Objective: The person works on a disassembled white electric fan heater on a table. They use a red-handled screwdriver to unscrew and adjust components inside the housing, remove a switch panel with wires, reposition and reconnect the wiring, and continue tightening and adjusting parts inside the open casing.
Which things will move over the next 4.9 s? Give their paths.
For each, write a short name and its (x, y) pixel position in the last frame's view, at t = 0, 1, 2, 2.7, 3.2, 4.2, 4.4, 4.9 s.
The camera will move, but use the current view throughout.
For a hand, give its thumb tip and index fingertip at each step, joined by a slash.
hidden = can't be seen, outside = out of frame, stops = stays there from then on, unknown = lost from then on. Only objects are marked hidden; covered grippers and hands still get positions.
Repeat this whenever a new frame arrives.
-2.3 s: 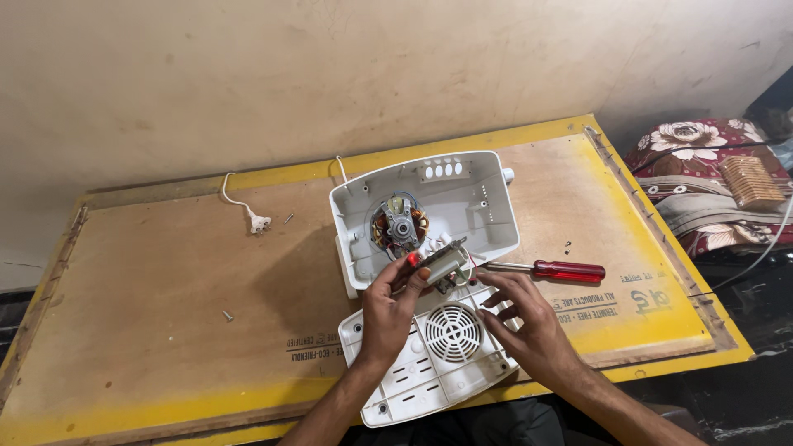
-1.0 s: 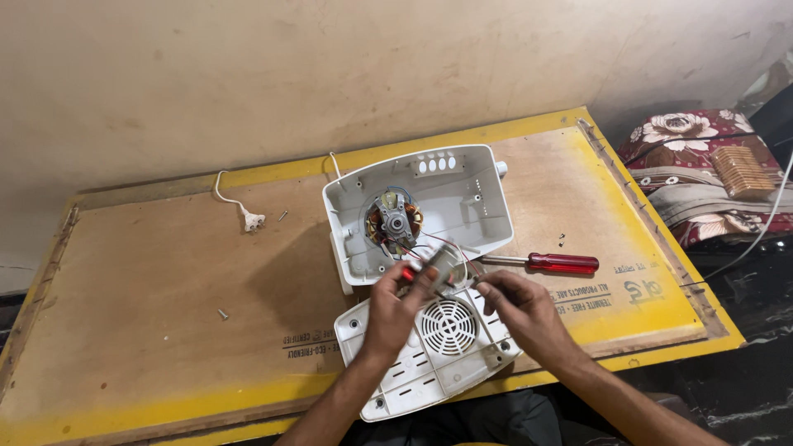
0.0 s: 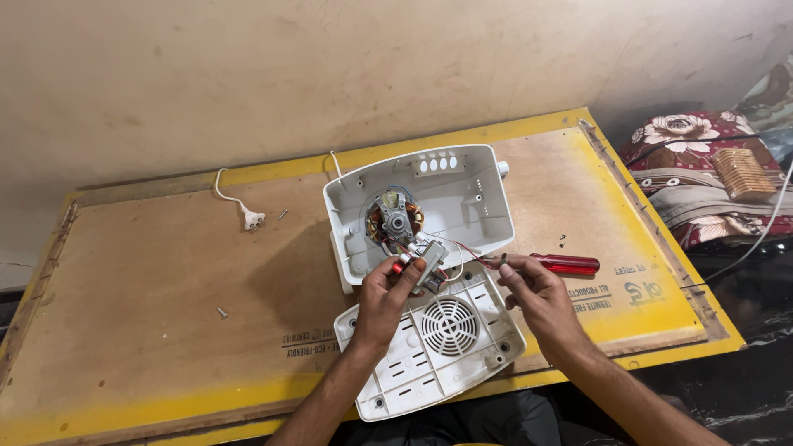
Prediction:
push-button switch panel with wires: (425, 264) (442, 266) (431, 262) (440, 265) (390, 241) (418, 253) (419, 254) (431, 258)
left hand: (419, 264)/(422, 275) (441, 271)/(439, 276) (429, 265)/(430, 271) (442, 271)/(438, 283) (387, 246)/(393, 255) (408, 256)/(419, 257) (410, 256)/(419, 258) (423, 259)/(432, 263)
right hand: (504, 272)/(493, 267) (461, 297)/(459, 284) (462, 305)/(460, 285) (456, 310)/(452, 288) (462, 307)/(458, 298) (460, 313)/(456, 289) (481, 284)/(480, 266) (454, 309)/(450, 298)

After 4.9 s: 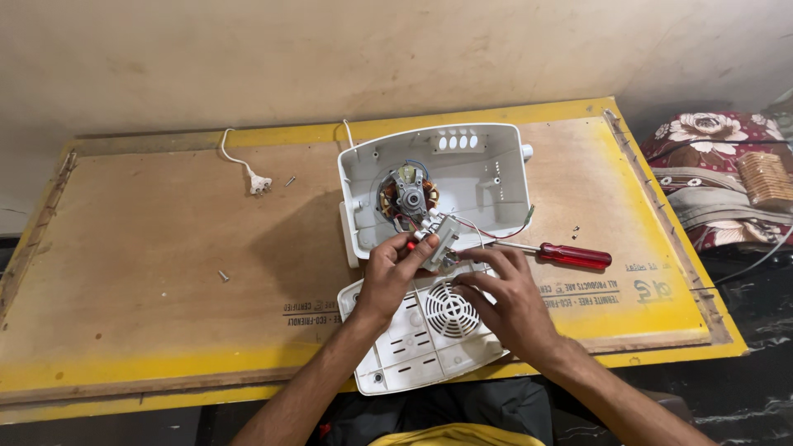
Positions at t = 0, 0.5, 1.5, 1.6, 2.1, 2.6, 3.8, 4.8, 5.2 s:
push-button switch panel with wires: (439, 239) (451, 246) (466, 254) (467, 255) (450, 245) (453, 247) (456, 254) (444, 250) (444, 247)
left hand: (431, 239)/(439, 244) (447, 246)/(449, 256) (461, 264)/(450, 267) (464, 267)/(452, 269) (448, 251)/(442, 260) (451, 256)/(446, 262) (452, 257)/(447, 269) (441, 252)/(441, 258) (441, 251)/(439, 259)
right hand: (458, 292)/(455, 281) (467, 282)/(464, 273) (464, 290)/(463, 285) (465, 289)/(463, 286) (480, 289)/(479, 275) (481, 278)/(475, 275) (478, 282)/(471, 274) (507, 252)/(515, 243) (517, 217)/(528, 218)

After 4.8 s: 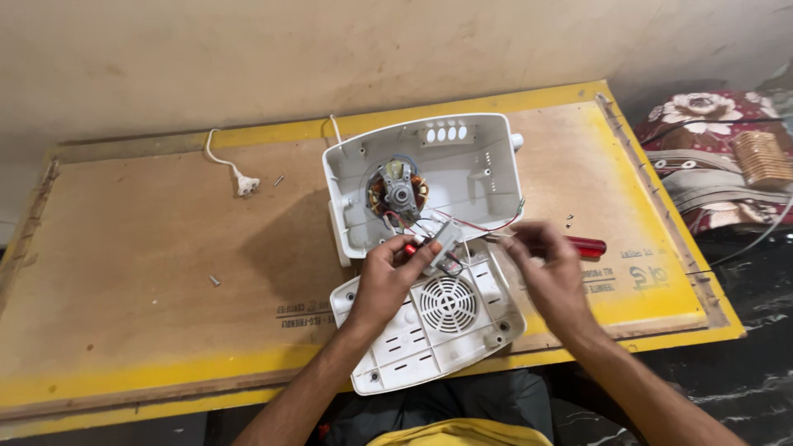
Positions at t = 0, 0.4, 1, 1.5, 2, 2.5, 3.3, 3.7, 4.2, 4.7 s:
left hand: (435, 247)/(435, 252) (435, 245)/(433, 253) (428, 240)/(432, 245) (435, 245)/(432, 253) (441, 252)/(434, 255) (447, 256)/(437, 256) (444, 253)/(437, 258) (443, 249)/(433, 256) (432, 243)/(427, 253) (451, 240)/(441, 216)
right hand: (502, 243)/(510, 233) (511, 207)/(523, 208) (484, 251)/(473, 241) (470, 262)/(464, 256) (469, 264)/(460, 263) (471, 263)/(459, 263) (474, 263)/(467, 254) (474, 258)/(468, 252) (491, 238)/(481, 243) (474, 249)/(460, 213)

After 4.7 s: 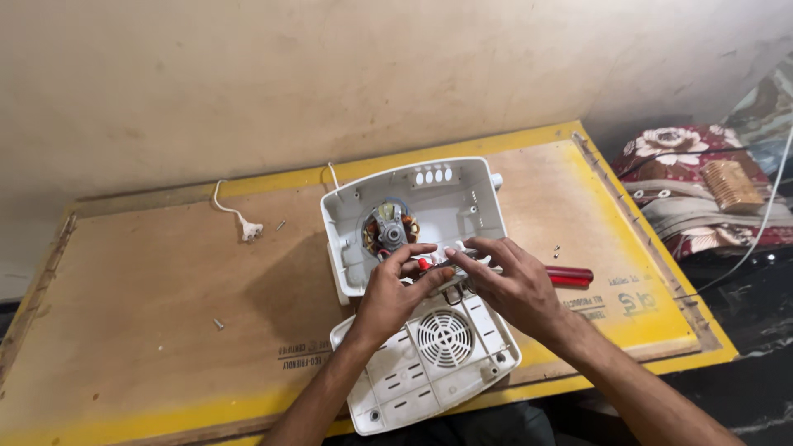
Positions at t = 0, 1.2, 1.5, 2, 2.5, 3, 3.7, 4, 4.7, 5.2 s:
push-button switch panel with wires: (441, 266) (442, 187) (439, 186) (437, 190) (440, 187) (438, 188) (438, 188) (439, 188) (445, 188) (450, 184)
white appliance housing with motor: (414, 224) (420, 234) (417, 235) (414, 236) (414, 236) (416, 240) (410, 238) (412, 236) (419, 236) (422, 235)
small dark screw: (556, 255) (556, 255) (556, 255) (556, 255) (556, 255) (556, 255) (556, 255) (556, 255) (536, 208) hidden
left hand: (445, 275)/(435, 252) (428, 170)/(421, 179) (428, 200)/(433, 173) (425, 194)/(434, 171) (426, 202)/(437, 170) (424, 204)/(441, 171) (421, 195)/(428, 174) (424, 194)/(429, 172) (428, 194)/(434, 170) (430, 195)/(439, 168)
right hand: (468, 282)/(451, 249) (463, 199)/(460, 181) (460, 194)/(460, 181) (459, 193)/(459, 179) (456, 195)/(461, 161) (457, 197)/(463, 172) (490, 194)/(491, 167) (571, 249)/(568, 246) (545, 217)/(543, 212) (467, 192)/(475, 189)

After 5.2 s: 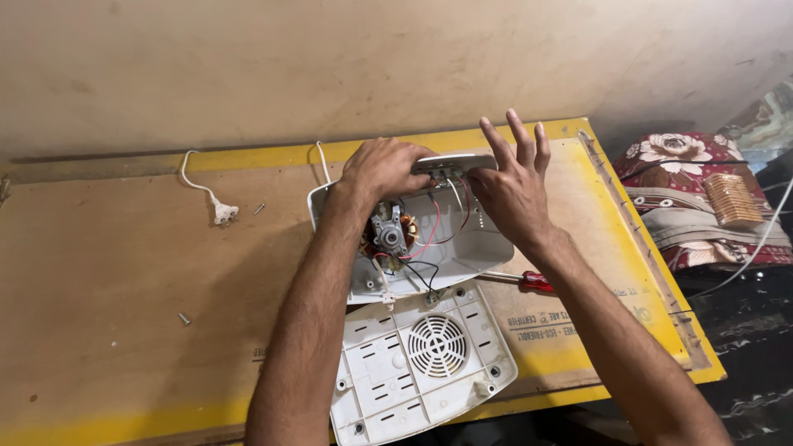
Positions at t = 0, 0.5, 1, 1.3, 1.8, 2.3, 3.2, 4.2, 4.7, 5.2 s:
red-handled screwdriver: (530, 281) (530, 281) (530, 281) (530, 281) (530, 281) (530, 281) (530, 281) (536, 304) (536, 242) (507, 220)
left hand: (425, 185)/(436, 156) (432, 188)/(436, 157) (432, 187)/(436, 159) (428, 185)/(435, 158) (424, 183)/(434, 157) (423, 184)/(434, 159) (422, 183)/(432, 156) (419, 182)/(421, 161) (418, 182)/(424, 161) (422, 181)/(427, 159)
right hand: (465, 185)/(474, 182) (464, 184)/(474, 183) (465, 180)/(476, 183) (465, 181)/(475, 185) (462, 175)/(472, 184) (462, 178)/(472, 182) (479, 197)/(490, 176) (537, 309)/(547, 301) (545, 273)/(547, 239) (516, 246)/(515, 217)

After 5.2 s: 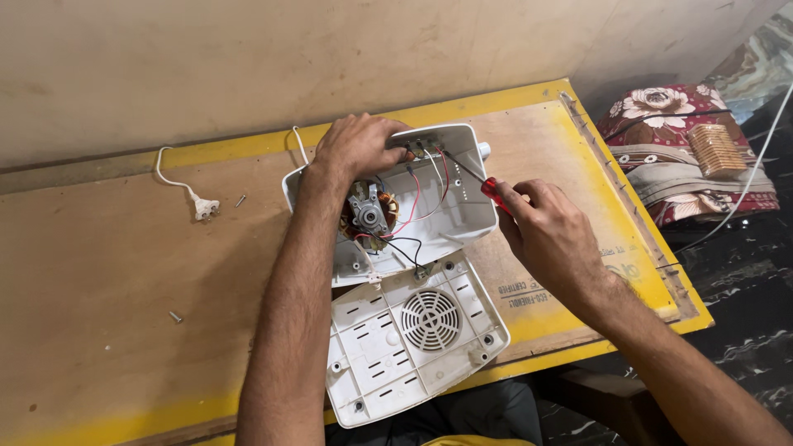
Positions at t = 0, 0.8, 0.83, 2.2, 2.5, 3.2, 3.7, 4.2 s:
red-handled screwdriver: (491, 188) (484, 184) (483, 184) (479, 185) (484, 189) (482, 180) (485, 176) (474, 168)
right hand: (504, 214)/(500, 185) (497, 207)/(486, 182) (496, 209)/(485, 183) (487, 212)/(492, 186) (495, 212)/(496, 188) (495, 211)/(496, 180) (495, 200)/(506, 175) (486, 197)/(490, 175)

